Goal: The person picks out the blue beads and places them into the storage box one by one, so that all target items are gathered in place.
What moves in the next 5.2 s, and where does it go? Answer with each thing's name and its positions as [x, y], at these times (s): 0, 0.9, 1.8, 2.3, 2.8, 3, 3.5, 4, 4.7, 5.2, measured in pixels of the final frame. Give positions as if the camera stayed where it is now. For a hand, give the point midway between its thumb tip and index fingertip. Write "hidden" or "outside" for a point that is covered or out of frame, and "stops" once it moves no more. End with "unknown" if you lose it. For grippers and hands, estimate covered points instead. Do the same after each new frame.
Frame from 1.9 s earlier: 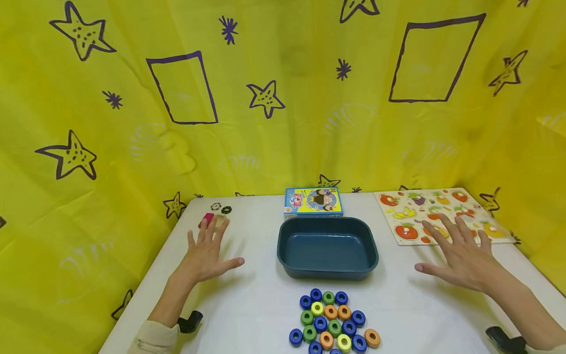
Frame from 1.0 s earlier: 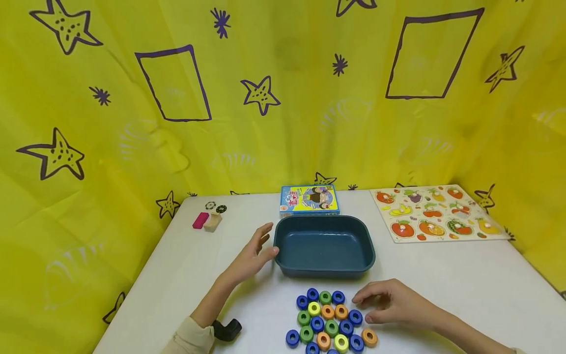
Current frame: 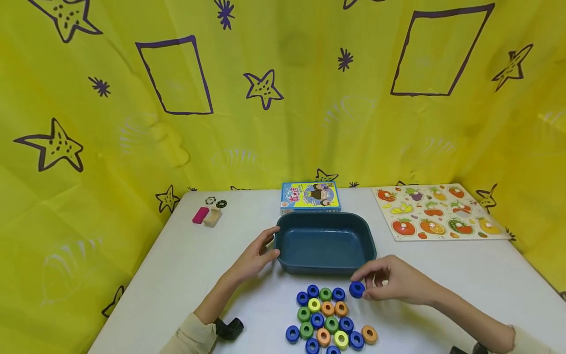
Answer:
blue ring bead: [356, 289] [293, 253] stops
blue ring bead: [338, 294] [338, 294] [338, 294] [338, 294] [341, 293] [346, 290] [321, 243] [305, 245] [304, 253] [304, 253]
right hand: [362, 288] [299, 252] [346, 287] [345, 295] [346, 295] [350, 292] [327, 244] [310, 246] [312, 248] [357, 305]

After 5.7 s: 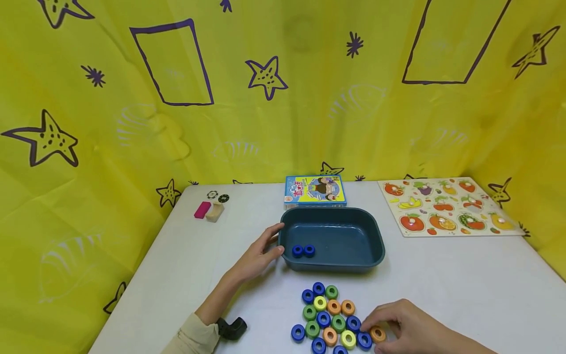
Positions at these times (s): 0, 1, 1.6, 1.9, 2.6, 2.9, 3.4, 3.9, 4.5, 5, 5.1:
blue ring bead: [364, 340] [335, 264] [298, 235] [298, 236] stops
blue ring bead: [353, 324] [353, 324] [353, 324] [353, 324] [353, 324] [353, 324] [352, 322] [353, 323] [326, 238] [306, 228] [306, 228]
right hand: [372, 339] [342, 266] [302, 235] [302, 237] [317, 242] [353, 293] [362, 321] [358, 324] [332, 241] [310, 227] [310, 226]

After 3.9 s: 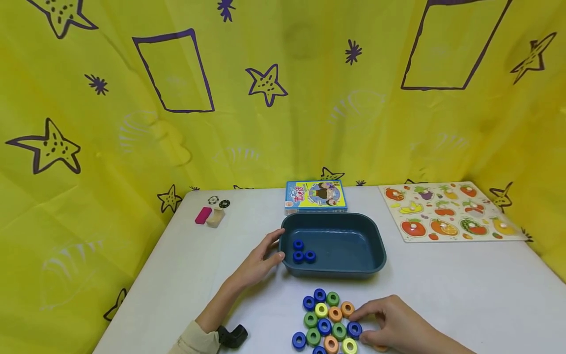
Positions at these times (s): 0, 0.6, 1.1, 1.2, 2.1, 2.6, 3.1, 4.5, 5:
blue ring bead: [355, 329] [326, 243] [307, 233] [306, 233] [303, 237] stops
blue ring bead: outside outside outside outside outside outside hidden [342, 345] [321, 237]
right hand: [359, 330] [332, 246] [311, 232] [311, 231] [316, 232] [348, 318] outside [347, 339] [327, 238]

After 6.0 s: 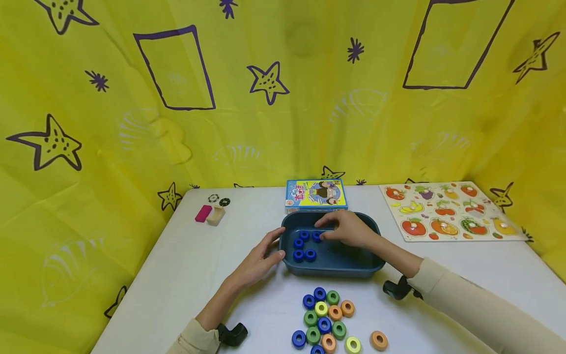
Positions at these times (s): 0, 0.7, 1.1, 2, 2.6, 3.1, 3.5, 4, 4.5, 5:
blue ring bead: [317, 351] [317, 351] [318, 351] [321, 353] [324, 256] [324, 250] [326, 257] stops
right hand: [322, 234] [321, 345] outside outside [330, 258] [327, 252] [328, 258] [315, 292] [303, 340] [302, 340]

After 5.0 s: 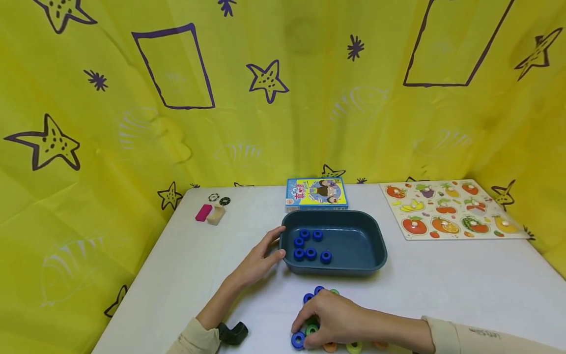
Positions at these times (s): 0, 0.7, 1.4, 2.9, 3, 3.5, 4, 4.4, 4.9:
blue ring bead: [299, 340] [298, 343] [312, 271] hidden [330, 238] stops
right hand: [302, 340] [299, 345] [317, 274] [331, 249] [329, 265] [328, 324] [325, 329] [327, 329] [326, 335]

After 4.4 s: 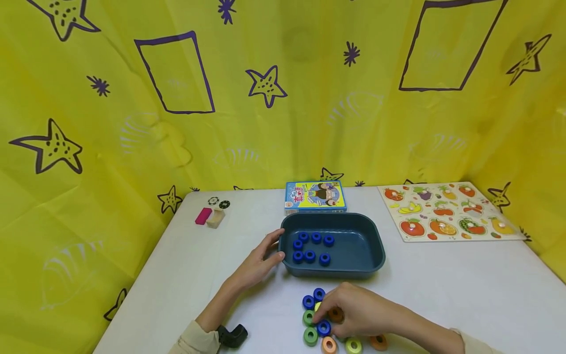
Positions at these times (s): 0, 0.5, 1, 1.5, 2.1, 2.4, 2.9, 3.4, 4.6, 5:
blue ring bead: [324, 327] [326, 331] [324, 306] [319, 243] stops
blue ring bead: [308, 302] [308, 302] [308, 302] [308, 302] [308, 302] [308, 302] [308, 302] [308, 301] [311, 287] [329, 246]
right hand: [326, 330] [325, 336] [326, 307] [321, 245] [321, 244] [321, 244] [316, 262] [311, 303] [313, 288] [332, 250]

